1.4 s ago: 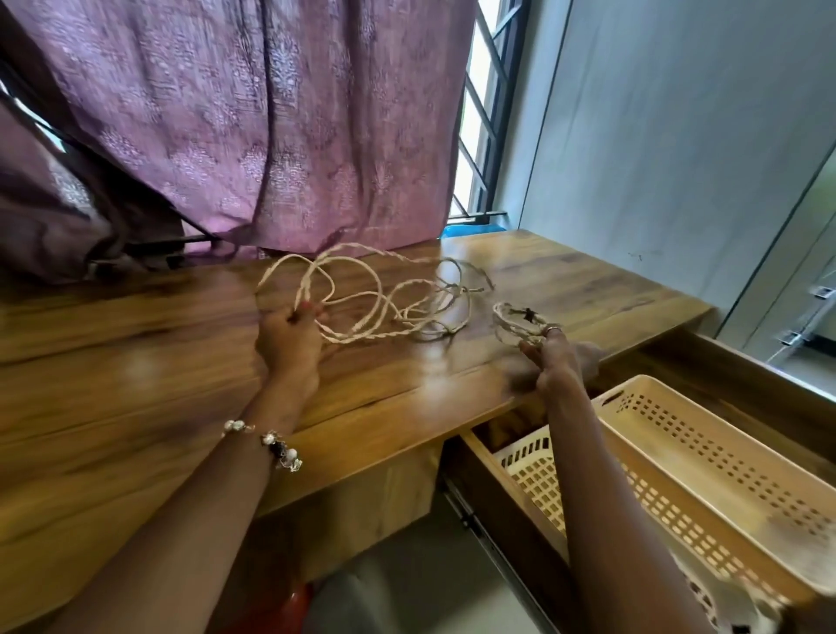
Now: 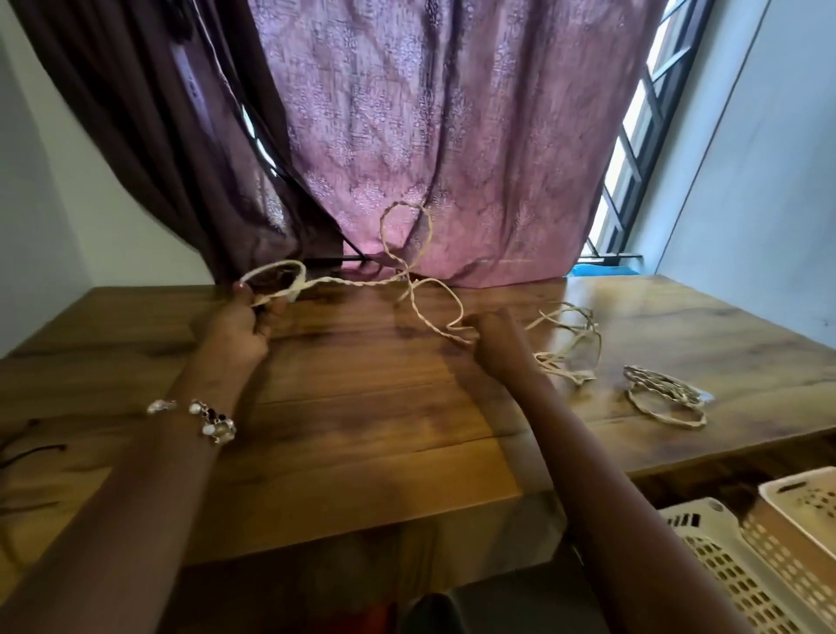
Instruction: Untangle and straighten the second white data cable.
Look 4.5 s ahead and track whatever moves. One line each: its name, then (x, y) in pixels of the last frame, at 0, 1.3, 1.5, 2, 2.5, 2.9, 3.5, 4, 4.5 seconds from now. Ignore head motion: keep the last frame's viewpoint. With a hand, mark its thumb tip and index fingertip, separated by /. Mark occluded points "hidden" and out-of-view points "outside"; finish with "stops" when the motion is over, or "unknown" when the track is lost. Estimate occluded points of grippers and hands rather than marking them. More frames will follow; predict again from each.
twisted white data cable: (405, 268) (435, 271) (424, 270) (421, 272) (349, 331) (367, 314) (319, 269) (287, 319) (340, 343)
left hand: (249, 283)/(264, 285) (307, 315)/(301, 300) (322, 310)/(290, 278) (268, 278)/(292, 292) (259, 279)/(267, 269) (320, 305)/(334, 316) (249, 274)/(272, 272) (248, 280)/(245, 266) (340, 325)/(354, 318)
right hand: (475, 339)/(465, 323) (408, 264)/(395, 272) (381, 272)/(367, 283) (407, 294)/(406, 298) (350, 338)/(354, 334) (335, 309)/(342, 301) (412, 303)/(399, 265) (324, 314)/(321, 316) (358, 294)/(354, 285)

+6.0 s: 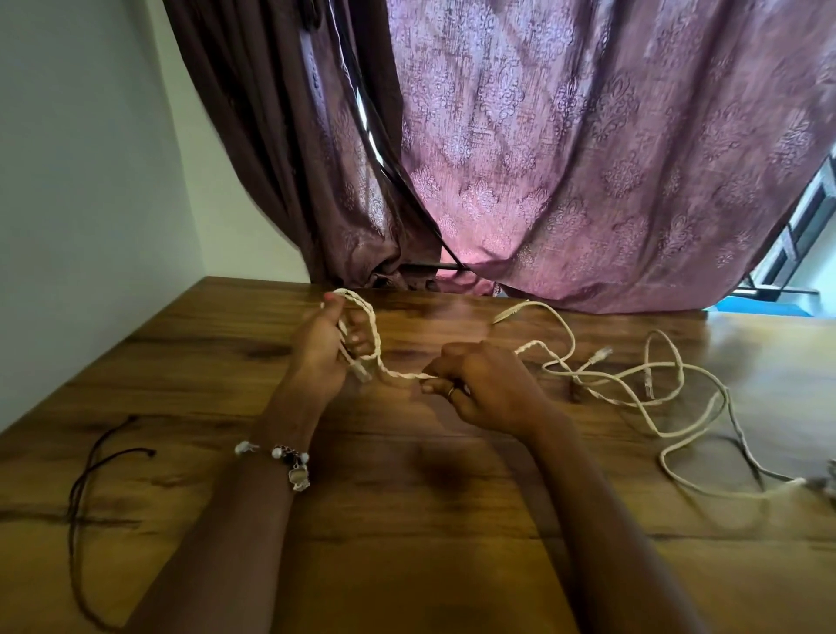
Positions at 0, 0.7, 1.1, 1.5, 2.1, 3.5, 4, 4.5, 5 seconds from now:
twisted white data cable: (376, 350) (434, 360) (413, 331) (382, 312) (382, 303) (379, 300) (395, 314) (397, 306) (390, 301)
smooth white data cable: (686, 418) (686, 418) (686, 418) (667, 409) (675, 424) (494, 415) (471, 438) (467, 441) (456, 448)
left hand: (339, 292)/(358, 309) (407, 308)/(419, 335) (365, 295)/(375, 321) (320, 291)/(338, 307) (332, 282)/(344, 297) (323, 278)/(333, 306) (343, 291)/(355, 317) (341, 290)/(360, 313) (334, 284)/(354, 306)
right hand: (424, 381)/(425, 380) (456, 340)/(446, 323) (476, 334)/(468, 337) (539, 332)/(531, 321) (517, 327)/(509, 316) (587, 353)/(576, 340) (517, 326)/(500, 311) (456, 346)/(451, 350) (525, 312)/(509, 316)

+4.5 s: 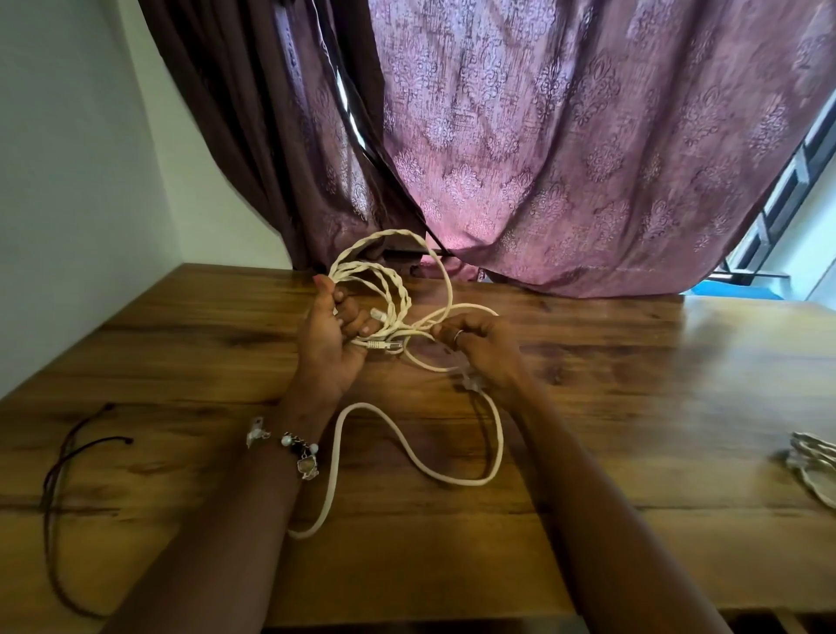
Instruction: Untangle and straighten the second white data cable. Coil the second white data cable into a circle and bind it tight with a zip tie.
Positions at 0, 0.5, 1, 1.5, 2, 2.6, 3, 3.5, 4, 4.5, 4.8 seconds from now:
twisted white data cable: (379, 290) (372, 286) (360, 272) (341, 280) (406, 312) (347, 292) (371, 308) (395, 380) (403, 377) (367, 405) (310, 413)
smooth white data cable: (444, 418) (433, 425) (433, 425) (433, 425) (433, 425) (457, 434) (529, 381) (583, 386) stops
left hand: (322, 275)/(341, 298) (314, 268)/(336, 290) (293, 253)/(324, 269) (293, 252)/(338, 256) (392, 275)/(412, 303) (292, 253)/(310, 281) (325, 263)/(334, 292) (401, 305)/(395, 339) (397, 297)/(392, 322) (342, 313)/(339, 329) (275, 349)/(274, 323)
right hand: (438, 330)/(434, 334) (507, 296)/(491, 300) (469, 293)/(470, 282) (415, 318)/(414, 309) (414, 302)/(415, 298) (373, 422)/(355, 413) (475, 345)/(474, 344) (408, 322)/(400, 292) (413, 331)/(399, 312) (363, 337)/(361, 365) (306, 343)/(311, 380)

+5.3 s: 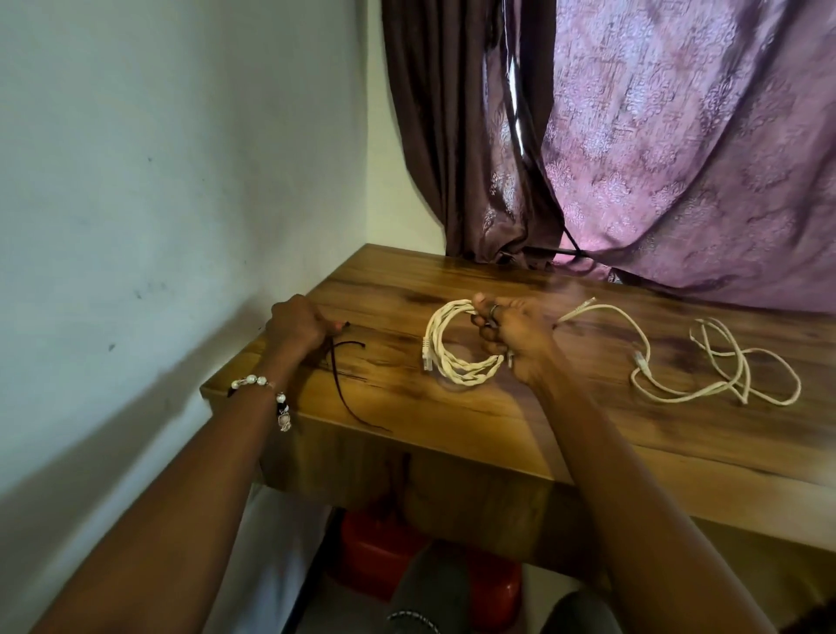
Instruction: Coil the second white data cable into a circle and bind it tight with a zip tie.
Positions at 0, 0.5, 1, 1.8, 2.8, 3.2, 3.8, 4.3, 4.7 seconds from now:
twisted white data cable: (461, 344) (466, 349) (489, 328) (531, 308) (537, 317) stops
long black zip tie: (336, 379) (320, 372) (413, 353) (567, 347) (590, 315) (521, 271) (547, 281) (543, 297) (538, 299)
left hand: (346, 323)/(321, 325) (339, 310)/(320, 315) (447, 268)/(442, 271) (526, 292)/(505, 287) (561, 299)/(561, 292) (490, 247)/(502, 244) (537, 275)/(538, 287) (531, 280)/(529, 291) (532, 278)/(530, 288)
right hand: (472, 296)/(472, 314) (479, 300)/(476, 317) (511, 285)/(506, 304) (547, 269)/(534, 297) unknown

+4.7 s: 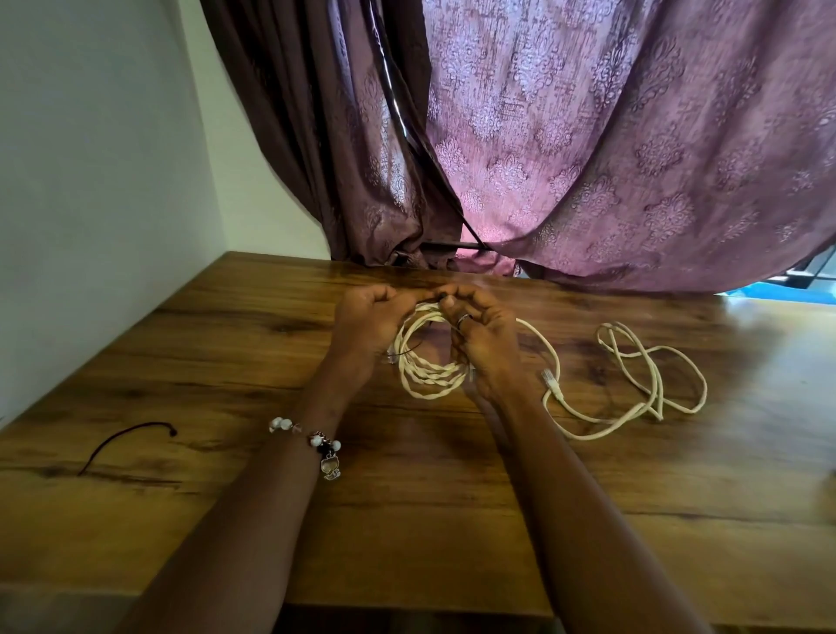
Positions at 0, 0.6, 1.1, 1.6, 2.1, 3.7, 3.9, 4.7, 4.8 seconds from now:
twisted white data cable: (430, 353) (431, 354) (429, 363) (445, 369) (445, 389) (453, 366) (447, 355) (451, 363) (455, 368)
long black zip tie: (418, 333) (419, 331) (419, 333) (429, 338) (379, 305) (467, 256) (484, 245) (520, 256) (532, 250)
left hand: (415, 298)/(412, 313) (418, 298)/(416, 310) (422, 297)/(420, 309) (433, 284)/(432, 274) (321, 256)/(318, 262) (461, 341)/(465, 343) (449, 319)/(458, 331) (462, 309)/(464, 303) (471, 314)/(475, 312)
right hand: (443, 304)/(437, 294) (444, 302)/(438, 293) (437, 309)/(429, 298) (445, 311)/(434, 309) (423, 330)/(420, 339) (444, 313)/(439, 316) unknown

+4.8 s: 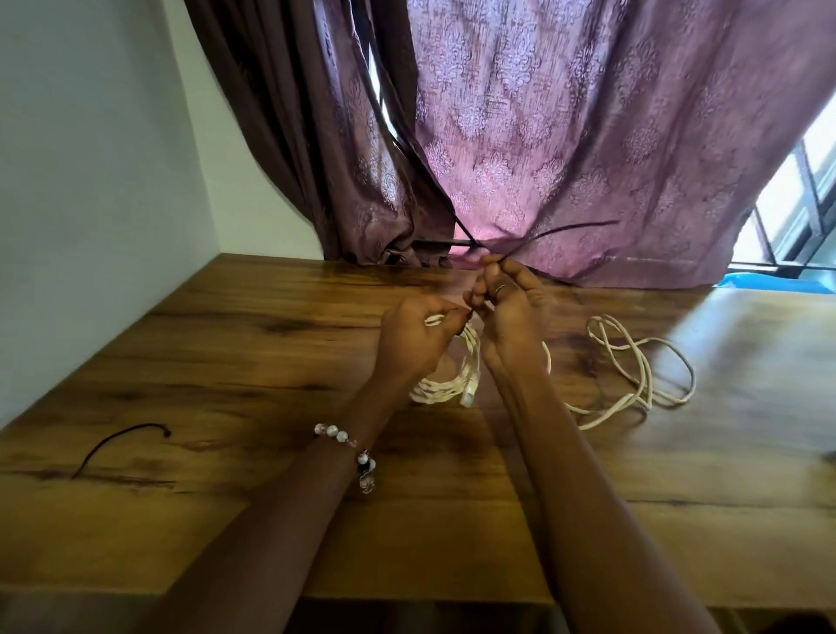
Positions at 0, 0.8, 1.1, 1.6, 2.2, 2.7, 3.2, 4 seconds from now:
twisted white data cable: (447, 363) (389, 335) (397, 321) (418, 334) (431, 351) (423, 351) (404, 343) (417, 341)
long black zip tie: (520, 246) (381, 342) (397, 325) (424, 297) (450, 308) (452, 293) (408, 301) (425, 304)
left hand: (461, 310)/(466, 308) (400, 293)/(395, 284) (403, 293)/(395, 279) (396, 298)/(418, 281) (447, 316)/(442, 304) (429, 302)/(428, 295) (402, 293)/(404, 301) (405, 307)/(418, 294)
right hand: (489, 281)/(491, 270) (396, 331)/(386, 317) (438, 285)/(427, 277) (439, 302)/(411, 312) (446, 307)/(446, 297) (452, 304)/(447, 290) (408, 329)/(405, 306) (434, 308)/(411, 316)

